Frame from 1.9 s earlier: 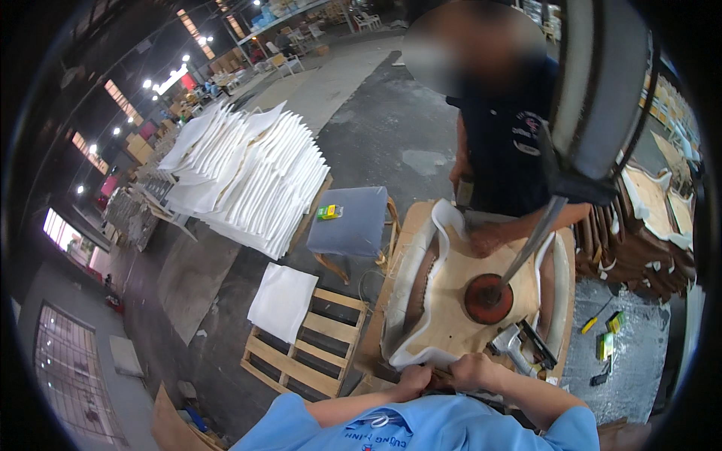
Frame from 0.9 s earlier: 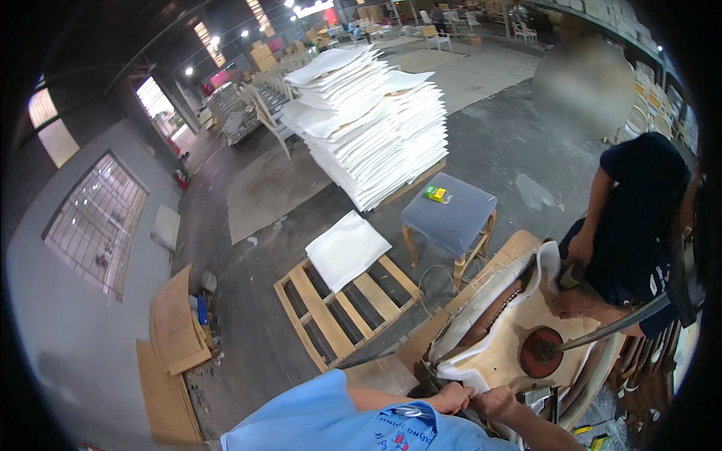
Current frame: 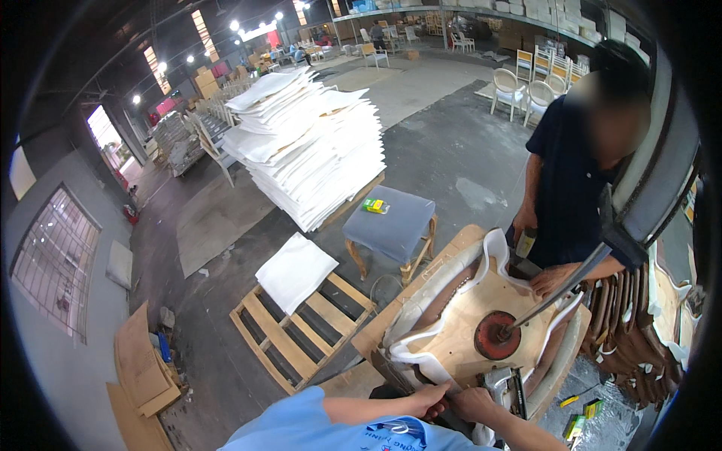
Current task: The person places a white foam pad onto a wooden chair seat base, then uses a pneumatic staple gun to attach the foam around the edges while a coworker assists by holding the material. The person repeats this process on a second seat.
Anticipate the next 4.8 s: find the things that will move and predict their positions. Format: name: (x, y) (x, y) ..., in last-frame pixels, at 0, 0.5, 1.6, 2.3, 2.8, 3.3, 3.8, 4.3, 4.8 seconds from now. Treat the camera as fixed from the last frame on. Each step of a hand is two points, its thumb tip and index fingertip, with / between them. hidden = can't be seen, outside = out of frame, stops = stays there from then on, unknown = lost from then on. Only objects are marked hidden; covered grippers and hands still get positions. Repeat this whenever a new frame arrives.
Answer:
grey pneumatic staple gun: (502, 389) (502, 389) (502, 389) (502, 389) (507, 380) outside (468, 444) (475, 441) (488, 430)
left hand: (452, 381)/(446, 404) (446, 388)/(434, 408) (460, 400)/(449, 420) (457, 404)/(445, 424) (449, 421)/(461, 409) (467, 416)/(464, 406) (471, 415)/(467, 407) (467, 411)/(468, 404) (470, 409)/(469, 403)
right hand: (448, 405)/(456, 407) (441, 405)/(451, 408) (462, 423)/(465, 423) (472, 431)/(474, 431) (489, 393)/(502, 382) (508, 449)/(524, 440) (455, 436)/(467, 435) (461, 435)/(473, 435) (474, 425)/(479, 427)

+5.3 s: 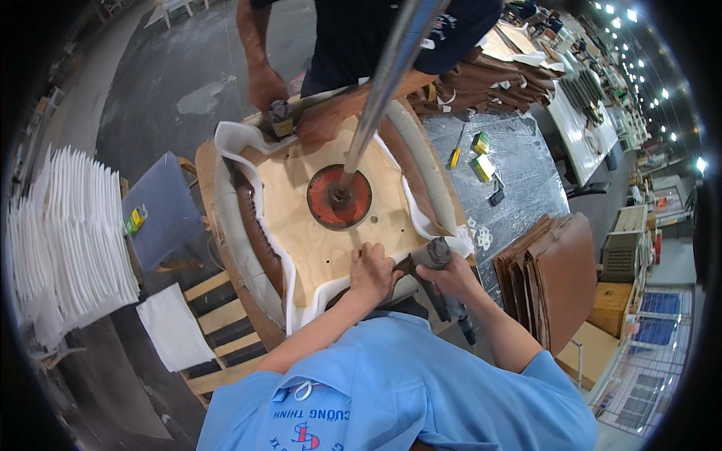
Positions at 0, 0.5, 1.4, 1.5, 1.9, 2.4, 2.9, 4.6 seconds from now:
grey pneumatic staple gun: (438, 268) (431, 264) (430, 266) (428, 265) (423, 262) (430, 272) (423, 285) (414, 290)
left hand: (400, 274)/(389, 268) (402, 265)/(393, 266) (398, 261)/(390, 263) (398, 261)/(390, 263) (398, 259)/(390, 264) (392, 254)/(383, 259) (347, 296)/(338, 283) (355, 292)/(348, 291)
right hand: (417, 269)/(424, 268) (415, 266)/(421, 267) (416, 269)/(421, 268) (414, 268)/(419, 266) (410, 264)/(415, 265) (415, 279)/(419, 270) (407, 293)/(415, 264) (402, 300)/(411, 283)

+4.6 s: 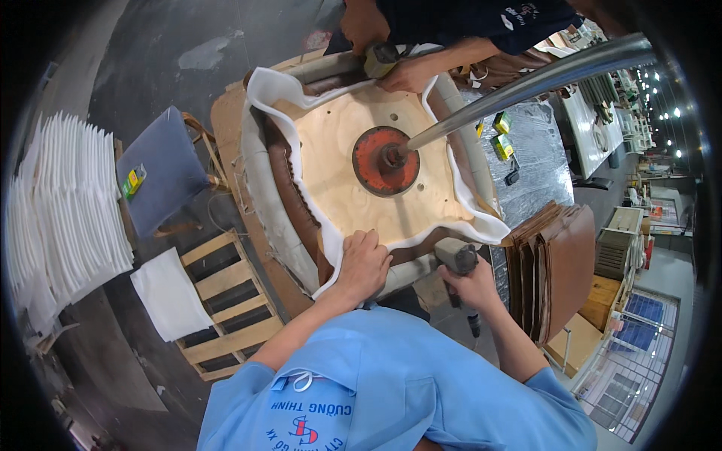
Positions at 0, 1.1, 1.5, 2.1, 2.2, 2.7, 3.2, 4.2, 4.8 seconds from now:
grey pneumatic staple gun: (455, 263) (424, 258) (442, 278) (458, 254) (456, 254) (451, 253) (450, 246) (446, 248) (451, 238)
left hand: (390, 260)/(383, 258) (391, 251)/(385, 252) (403, 245)/(398, 233) (416, 249)/(410, 237) (415, 250)/(410, 239) (417, 244)/(415, 235) (415, 248)/(410, 235) (414, 239)/(410, 238) (412, 240)/(407, 237)
right hand: (439, 271)/(445, 254) (404, 260)/(406, 262) (426, 279)/(429, 272) (445, 256)/(447, 256) (441, 256)/(445, 258) (433, 256)/(436, 258) (433, 251)/(438, 248) (429, 254)/(432, 245) (434, 242)/(438, 238)

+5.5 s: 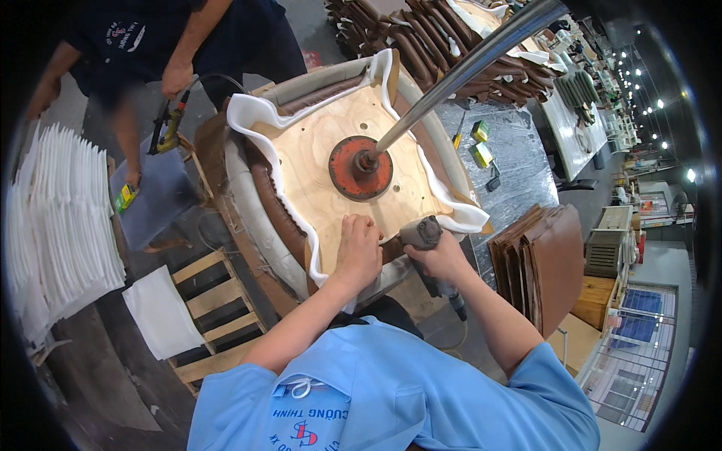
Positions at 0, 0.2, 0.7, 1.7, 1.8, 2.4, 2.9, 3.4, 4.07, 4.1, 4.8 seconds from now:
grey pneumatic staple gun: (423, 242) (422, 240) (425, 246) (419, 247) (420, 249) (426, 260) (458, 302) (493, 230) (483, 206) stops
left hand: (382, 249)/(380, 240) (388, 247)/(384, 241) (392, 243)/(387, 239) (375, 245)/(377, 233) (374, 244)/(377, 232) (367, 236)/(372, 227) (395, 296)/(400, 266) (368, 291)/(360, 262) (372, 292)/(360, 262) (372, 292)/(360, 263) (388, 280)/(383, 255)
right hand: (406, 250)/(412, 244) (408, 248)/(413, 243) (409, 256)/(411, 250) (403, 256)/(407, 252) (403, 257)/(407, 254) (408, 262)/(412, 259) (442, 302)/(457, 283) (485, 227)/(489, 227) (482, 205)/(490, 201) (479, 203)/(485, 199) (453, 191)/(461, 187)

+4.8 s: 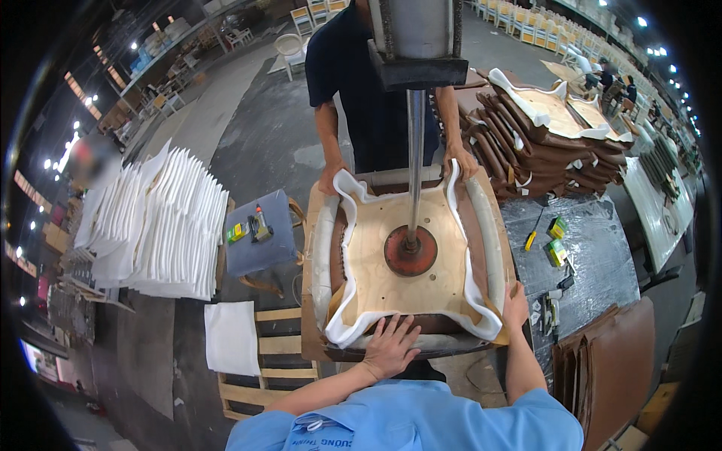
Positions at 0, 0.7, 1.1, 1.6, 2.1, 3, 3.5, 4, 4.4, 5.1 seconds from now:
brown leather sheet with tan backing: (615, 366) (615, 366) (615, 366) (615, 366) (615, 366) (616, 370) (629, 365) (640, 376) (632, 360) (549, 317)
left hand: (418, 349)/(419, 326) (407, 350)/(417, 335) (411, 349)/(416, 335) (422, 351)/(417, 338) (412, 354)/(412, 336) (468, 325)/(459, 305) (482, 306)/(462, 282) (485, 312)/(466, 286) (474, 324)/(455, 294) (549, 314)/(573, 276)
right hand: (506, 282)/(518, 280) (512, 285)/(515, 286) (515, 282)/(511, 283) (492, 294)/(495, 280) (566, 315)/(567, 313) (611, 326)/(618, 331) (627, 338)/(625, 346) (669, 341)/(667, 346) (678, 300)/(675, 304) (589, 309)/(587, 302)

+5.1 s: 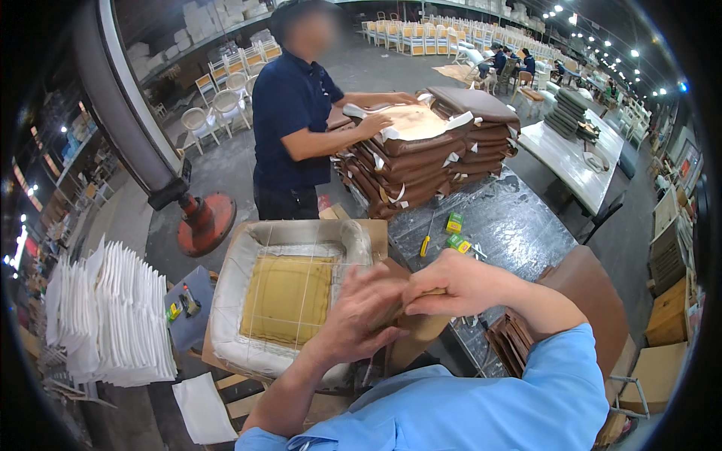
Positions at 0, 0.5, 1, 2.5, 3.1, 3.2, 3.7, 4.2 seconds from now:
brown leather sheet with tan backing: (420, 321) (385, 298) (349, 329) (252, 367) (235, 389) (236, 387) (248, 334) (251, 307)
left hand: (397, 323)/(401, 282) (314, 264)/(324, 250) (332, 297)/(339, 288) (272, 413)/(269, 410) (247, 416)/(248, 413) (243, 406)/(245, 404) (209, 357)/(213, 356) (192, 332)/(191, 334)
right hand: (416, 311)/(414, 305) (435, 217)/(441, 219) (443, 161)/(452, 172) (331, 184)/(327, 182) (322, 161)/(319, 157) (319, 159)/(317, 154) (272, 171)/(274, 168) (261, 196)/(260, 188)

